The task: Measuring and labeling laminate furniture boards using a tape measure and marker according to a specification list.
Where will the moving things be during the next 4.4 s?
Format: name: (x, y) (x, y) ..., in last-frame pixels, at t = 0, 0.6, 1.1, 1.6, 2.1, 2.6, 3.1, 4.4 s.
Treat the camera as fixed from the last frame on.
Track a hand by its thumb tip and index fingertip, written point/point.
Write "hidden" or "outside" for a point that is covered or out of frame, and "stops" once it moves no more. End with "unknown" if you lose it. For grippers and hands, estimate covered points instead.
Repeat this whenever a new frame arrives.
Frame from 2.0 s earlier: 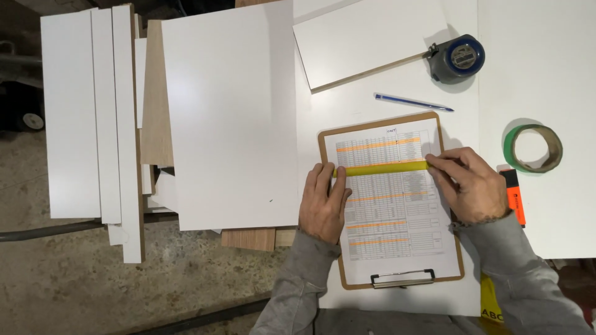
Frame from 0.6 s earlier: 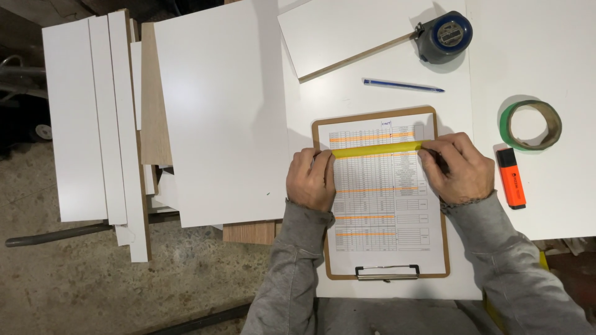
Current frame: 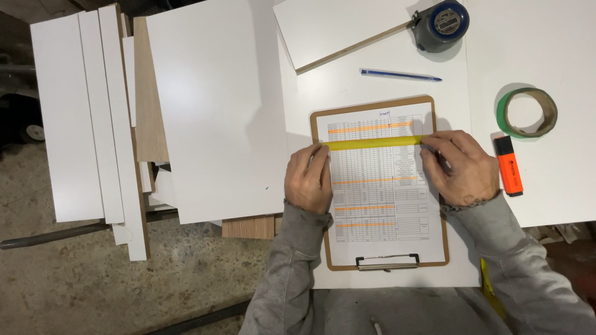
yellow ruler strip: (372, 142) (376, 187) (379, 195) (379, 195) (379, 194) (379, 195) (379, 193) (376, 187)
left hand: (326, 157)/(324, 147) (331, 212)/(327, 197) (338, 222)/(331, 207) (336, 221)/(331, 206) (337, 220)/(331, 206) (337, 220)/(332, 206) (337, 220)/(332, 205) (337, 217)/(331, 200)
right hand: (425, 152)/(428, 141) (431, 206)/(431, 192) (430, 216)/(432, 202) (430, 215)/(431, 201) (429, 214)/(430, 201) (428, 214)/(430, 202) (430, 214)/(431, 203) (426, 211)/(427, 199)

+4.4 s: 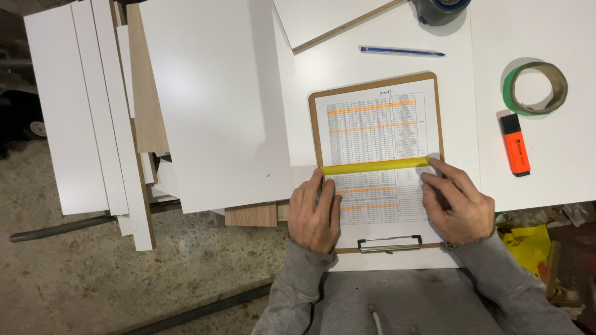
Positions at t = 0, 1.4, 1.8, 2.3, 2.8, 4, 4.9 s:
small white laminate board: (333, 15) (333, 15) (333, 15) (333, 15) (333, 15) (333, 15) outside
left hand: (335, 197)/(328, 179) (335, 196)/(329, 179) (335, 195)/(328, 178) (335, 195)/(328, 178) (336, 195)/(329, 178) (334, 194)/(327, 177) (312, 43)/outside
right hand: (426, 190)/(427, 178) (424, 188)/(427, 176) (425, 188)/(427, 176) (424, 188)/(427, 175) (424, 188)/(427, 176) (430, 185)/(434, 176) (478, 210)/(486, 200)

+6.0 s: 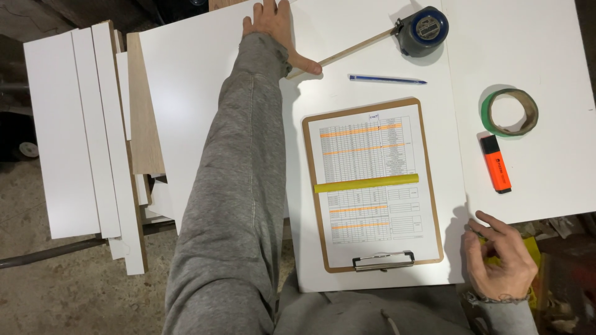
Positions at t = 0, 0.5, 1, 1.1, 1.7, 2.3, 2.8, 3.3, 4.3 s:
small white laminate board: (337, 25) (338, 22) (331, 27) (331, 27) (328, 31) (330, 30) (271, 39) (545, 137) outside
green tape roll: (509, 113) (509, 113) (509, 113) (509, 113) (509, 113) (513, 113) (558, 157) (561, 86) outside
orange highlighter: (495, 164) (495, 164) (495, 164) (495, 164) (495, 164) (495, 164) (495, 164) (531, 83) (522, 72)
left hand: (315, 77)/(283, 5) (314, 84)/(277, 12) (310, 90)/(262, 27) (310, 91)/(261, 28) (310, 90)/(261, 26) (310, 91)/(263, 27) (264, 71)/(280, 65) (488, 242)/(412, 169) outside/(510, 184)
right hand: (469, 235)/(475, 224) (469, 224)/(473, 212) (474, 158)/(486, 144) (467, 167)/(475, 149) (526, 154)/(544, 136) (525, 147)/(532, 134) (551, 176)/(560, 174) (519, 101)/(548, 93) outside

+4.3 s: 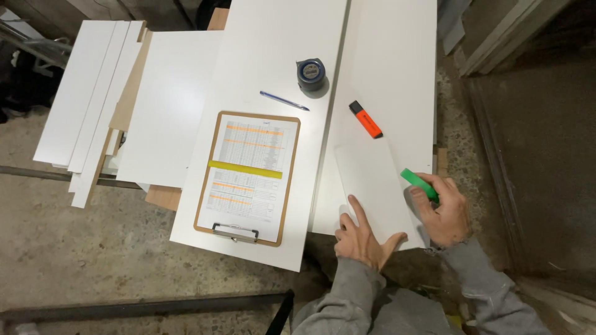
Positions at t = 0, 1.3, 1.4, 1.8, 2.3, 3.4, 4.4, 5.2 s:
small white laminate board: (374, 194) (260, 180) stops
green tape roll: (419, 184) (358, 211) (368, 219) (377, 225) (380, 238) (389, 214) (390, 211) (386, 208)
left hand: (403, 240)/(345, 200) (353, 208)/(361, 185) (360, 221)/(370, 195) (362, 227)/(369, 193) (364, 245)/(374, 225) (366, 230)/(363, 222) (365, 224)/(361, 209) (357, 218)/(363, 203)
right hand: (414, 191)/(418, 179) (388, 227)/(403, 198) (383, 232)/(400, 203) (398, 228)/(419, 204) (397, 233)/(406, 214) (366, 236)/(384, 229) (366, 229)/(386, 220) (365, 230)/(381, 213)

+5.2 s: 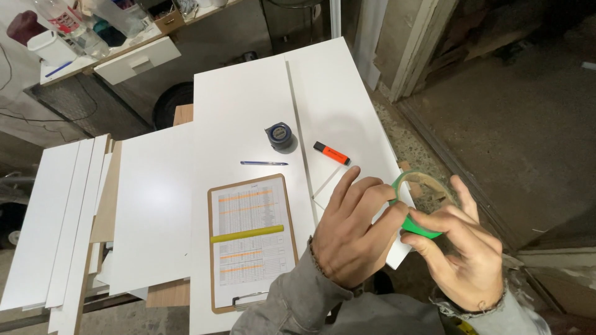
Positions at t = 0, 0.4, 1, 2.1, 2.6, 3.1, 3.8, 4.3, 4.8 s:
small white laminate board: (340, 191) (340, 191) (340, 191) (340, 191) (340, 191) (340, 191) (340, 191) (340, 191) (439, 151)
green tape roll: (422, 204) (415, 204) (405, 211) (387, 193) (401, 182) (390, 128) (364, 117) stops
strip of green tape: hidden hidden hidden hidden (358, 197) (344, 159) (356, 178) (352, 177) (350, 179)
left hand: (399, 225)/(401, 207) (400, 217)/(396, 207) (388, 203)/(384, 199) (343, 191)/(339, 194) (334, 193)/(329, 200) (330, 190)/(330, 195) (340, 190)/(342, 198) (336, 190)/(336, 199) (339, 192)/(331, 208)
right hand: (405, 238)/(413, 215) (406, 233)/(412, 209) (397, 231)/(401, 204) (396, 213)/(394, 207) (393, 187)/(397, 186) (390, 120)/(392, 120) (363, 167)/(363, 168) (359, 168)/(365, 167) (358, 164)/(370, 161)

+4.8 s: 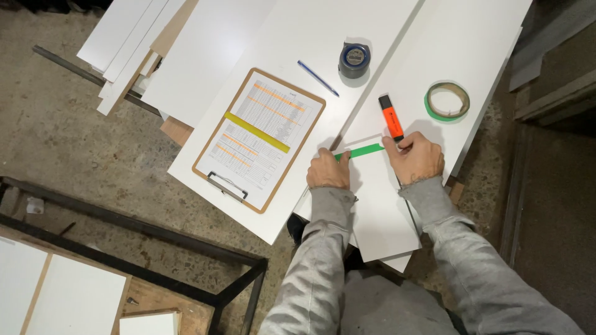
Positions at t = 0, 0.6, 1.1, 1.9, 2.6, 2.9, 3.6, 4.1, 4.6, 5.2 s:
small white laminate board: (377, 203) (395, 209) (402, 205) (387, 207) (373, 200) stops
strip of green tape: (361, 151) (373, 162) (366, 160) (347, 159) stops
blue ballpoint pen: (318, 78) (318, 78) (318, 78) (411, 150) (407, 175) (406, 173) (408, 175) stops
left hand: (348, 153)/(330, 161) (354, 168)/(345, 189) (348, 167)/(343, 188) (338, 170)/(333, 174) (349, 192)/(333, 164) (357, 202)/(333, 166) (355, 200)/(333, 165) stops
right hand: (385, 143)/(400, 148) (371, 164)/(397, 155) (373, 135)/(381, 132) (364, 158)/(362, 159) (350, 171)/(352, 167) (351, 170)/(352, 166) (350, 170)/(352, 166) (352, 172)/(355, 167) (348, 169)/(350, 164) (348, 168)/(350, 165)

